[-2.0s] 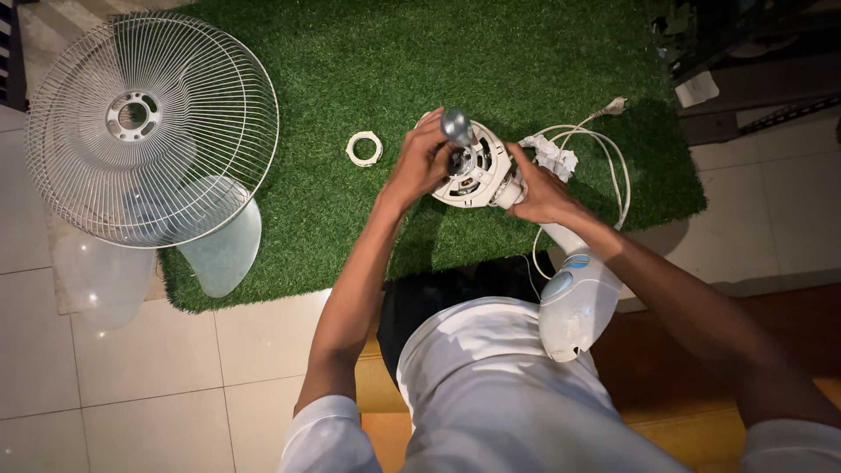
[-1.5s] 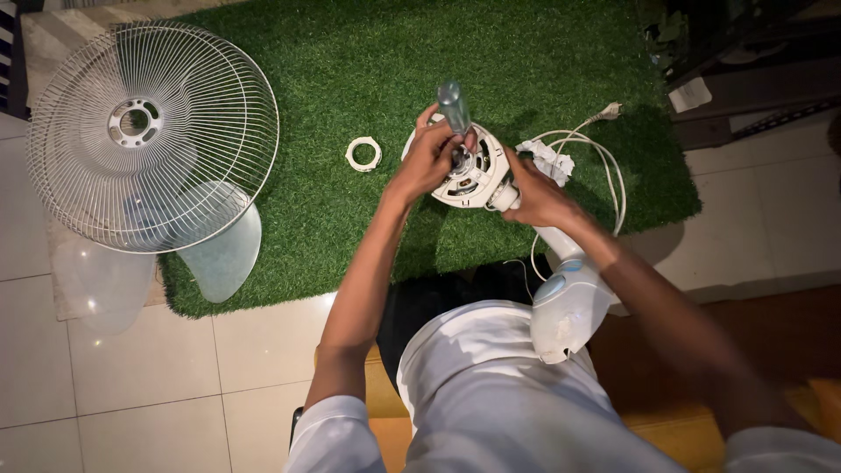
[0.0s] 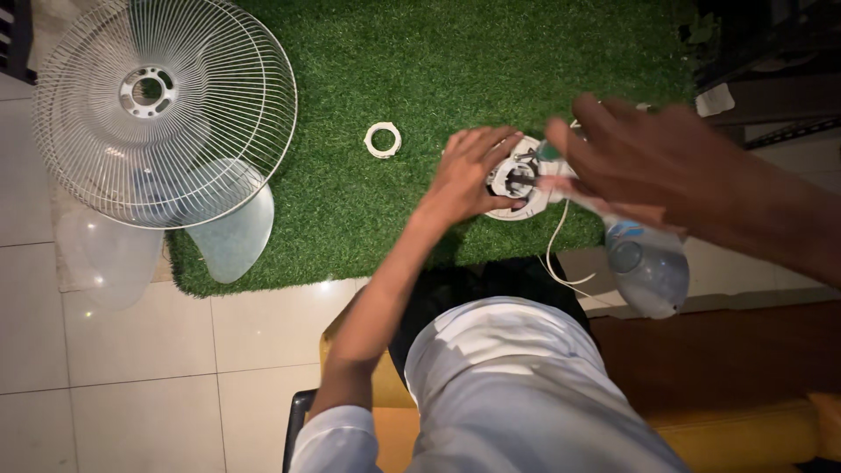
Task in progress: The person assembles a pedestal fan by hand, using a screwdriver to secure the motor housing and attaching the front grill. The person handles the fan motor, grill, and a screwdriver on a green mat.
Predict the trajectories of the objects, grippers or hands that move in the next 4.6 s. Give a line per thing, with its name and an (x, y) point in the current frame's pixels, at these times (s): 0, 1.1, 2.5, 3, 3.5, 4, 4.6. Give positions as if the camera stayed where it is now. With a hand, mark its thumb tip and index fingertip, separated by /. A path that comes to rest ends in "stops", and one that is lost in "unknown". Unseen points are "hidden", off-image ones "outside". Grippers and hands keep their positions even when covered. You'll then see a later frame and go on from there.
white fan motor unit with neck and cord: (519, 184) (521, 184) (517, 188) (515, 196) (522, 209) (517, 205) (511, 202)
green-handled screwdriver: (549, 151) (569, 172) (568, 208) (590, 244) (587, 281) (566, 283) (560, 284)
left hand: (516, 209)/(518, 132) (517, 210)/(516, 139) (510, 177)/(499, 151) (512, 203)/(493, 171) (512, 218)/(496, 183) (504, 224)/(489, 187) (500, 233)/(486, 196)
right hand: (565, 181)/(574, 135) (596, 211)/(620, 182) (608, 249)/(603, 222) (614, 280)/(636, 252) (592, 314)/(621, 285) (575, 307)/(574, 310) (568, 316)/(585, 294)

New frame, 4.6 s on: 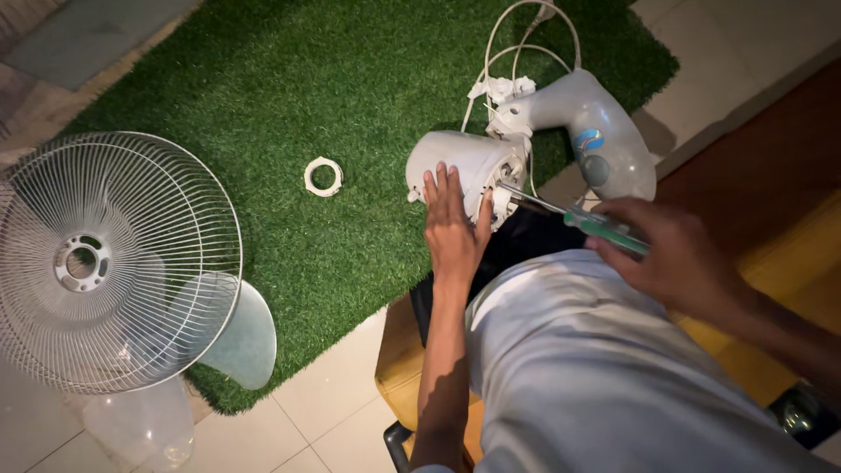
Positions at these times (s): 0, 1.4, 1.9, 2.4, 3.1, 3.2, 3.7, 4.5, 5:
right hand: (596, 244)/(601, 212) (587, 240)/(584, 227) (586, 242)/(593, 217) (592, 223)/(592, 222) (591, 238)/(592, 221) (585, 249)/(600, 214) (590, 246)/(602, 216) (600, 240)/(591, 218) (594, 227)/(588, 231)

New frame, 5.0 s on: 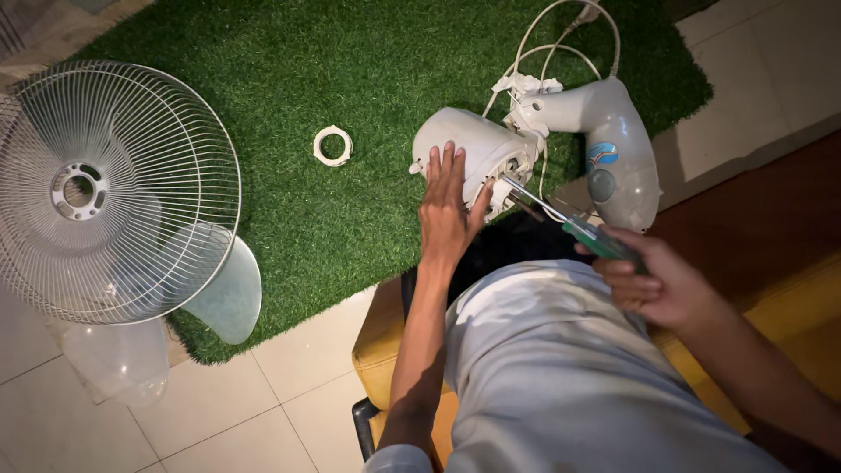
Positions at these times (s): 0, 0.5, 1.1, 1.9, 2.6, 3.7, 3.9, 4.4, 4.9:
green-handled screwdriver: (572, 225) (567, 221) (563, 223) (569, 216) (571, 223) (575, 220) (566, 214) (567, 221) (599, 155)
left hand: (487, 186)/(459, 152) (486, 184)/(458, 150) (487, 178)/(457, 145) (491, 182)/(461, 149) (489, 182)/(460, 147) (492, 180)/(463, 145) (488, 175)/(458, 142) (490, 178)/(459, 144) (481, 149)/(449, 120)
right hand: (587, 246)/(581, 249) (590, 242)/(588, 245) (583, 244)/(572, 237) (592, 254)/(609, 219) (595, 249)/(604, 234) (604, 235)/(592, 244) (607, 229)/(587, 245) (585, 233)/(590, 244) (635, 172)/(621, 190)

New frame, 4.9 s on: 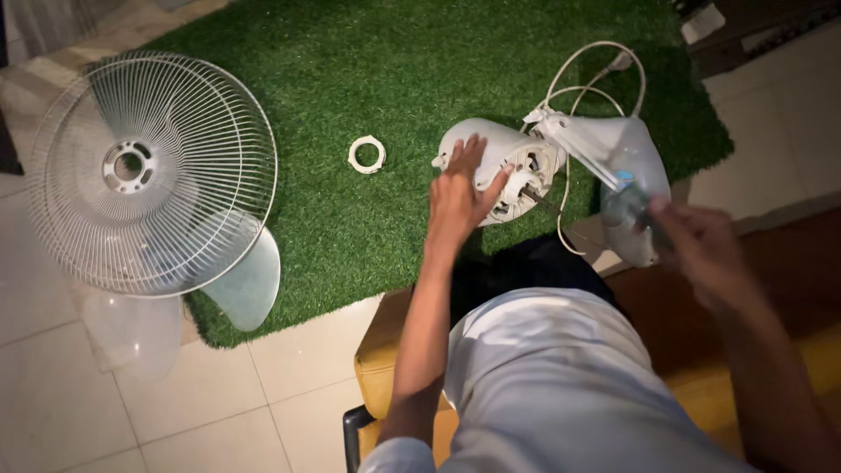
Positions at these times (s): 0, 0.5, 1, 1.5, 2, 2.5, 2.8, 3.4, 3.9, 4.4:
white fan motor unit with neck and cord: (510, 164) (503, 122) (509, 106) (500, 93) (500, 93) (498, 99) (501, 99) (496, 104) (499, 107) (503, 105)
green-handled screwdriver: (618, 188) (525, 74) (541, 61) (530, 49) (534, 54) (536, 58) (539, 50) (535, 55) hidden hidden
white wire fan grill: (137, 169) (137, 169) (139, 174) (130, 177) (101, 158) (136, 69) (235, 46) (664, 3) (738, 131) (628, 104)
left hand: (506, 169)/(480, 140) (461, 77)/(450, 80) (229, 228)/(246, 224) (185, 245)/(205, 246) (152, 225)/(113, 216) (193, 222)/(145, 180) (235, 210)/(168, 199) (486, 251)/(483, 225) (503, 234)/(534, 222) (425, 175)/(452, 168)
right hand: (652, 206)/(636, 223) (541, 83)/(541, 80) (549, 71)/(541, 59) (548, 64)/(538, 55) (550, 64)/(541, 55) (546, 75)/(542, 68) (549, 76)/(542, 69) (536, 85)/(533, 72) (577, 111)/(576, 91) (568, 104)/(574, 81)

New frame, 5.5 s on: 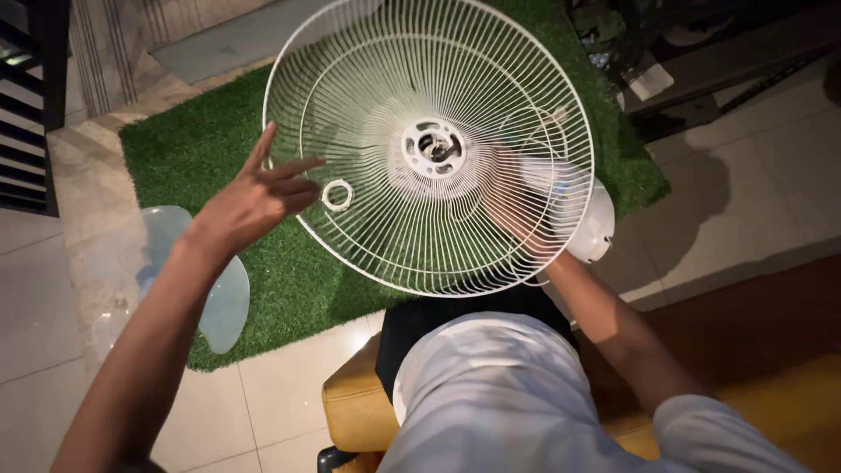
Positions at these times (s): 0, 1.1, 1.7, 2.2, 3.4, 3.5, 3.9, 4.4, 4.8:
white fan motor unit with neck and cord: (447, 158) (442, 159) (440, 164) (437, 155) (423, 159) (419, 155) (418, 163) (424, 154) (420, 155)
white wire fan grill: (432, 147) (436, 151) (434, 157) (423, 151) (402, 158) (399, 155) (392, 163) (395, 152) (426, 151)
left hand: (289, 204)/(314, 196) (373, 210)/(314, 146) (437, 200)/(393, 149) (436, 196)/(398, 151) (427, 204)/(402, 172) (425, 206)/(401, 175) (424, 197)/(404, 170) (415, 196)/(400, 175) (421, 180)/(409, 163)
right hand: (492, 180)/(510, 149) (518, 263)/(526, 268) (503, 282)/(504, 282) (464, 284)/(468, 282) (366, 298)/(357, 283) (360, 292)/(354, 279) (362, 296)/(348, 275) (391, 278)/(397, 248) (435, 193)/(435, 114)

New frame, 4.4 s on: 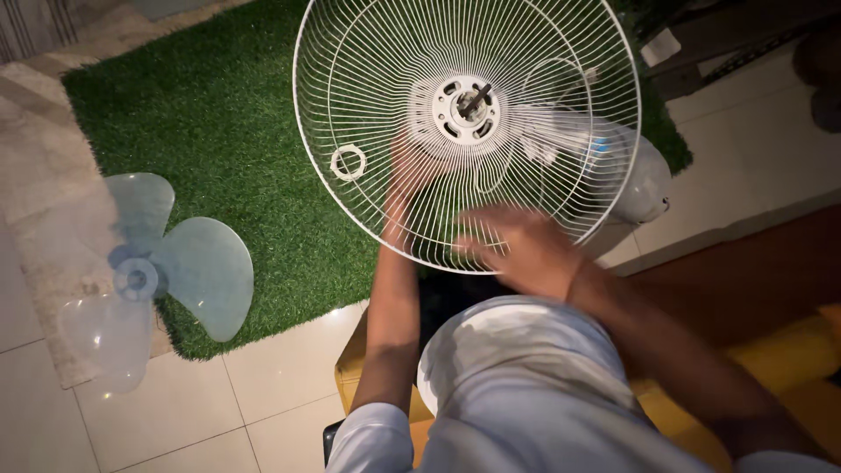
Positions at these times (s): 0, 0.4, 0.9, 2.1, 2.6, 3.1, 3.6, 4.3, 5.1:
white plastic ring nut: (348, 163) (348, 163) (348, 163) (348, 163) (317, 153) (441, 105) (467, 98) stops
left hand: (443, 162)/(425, 139) (450, 145)/(436, 126) (438, 166)/(430, 154) (364, 186)/(328, 172) (335, 161)/(301, 158) (456, 143)/(419, 81) (479, 127)/(450, 84) (482, 134)/(445, 97) (460, 122)/(441, 87)
right hand: (461, 249)/(461, 218) (478, 158)/(477, 71) (477, 166)/(480, 73) (467, 156)/(478, 77) (467, 157)/(478, 77) (463, 158)/(474, 80) (461, 161)/(473, 77) (462, 160)/(471, 79) (461, 156)/(467, 83)

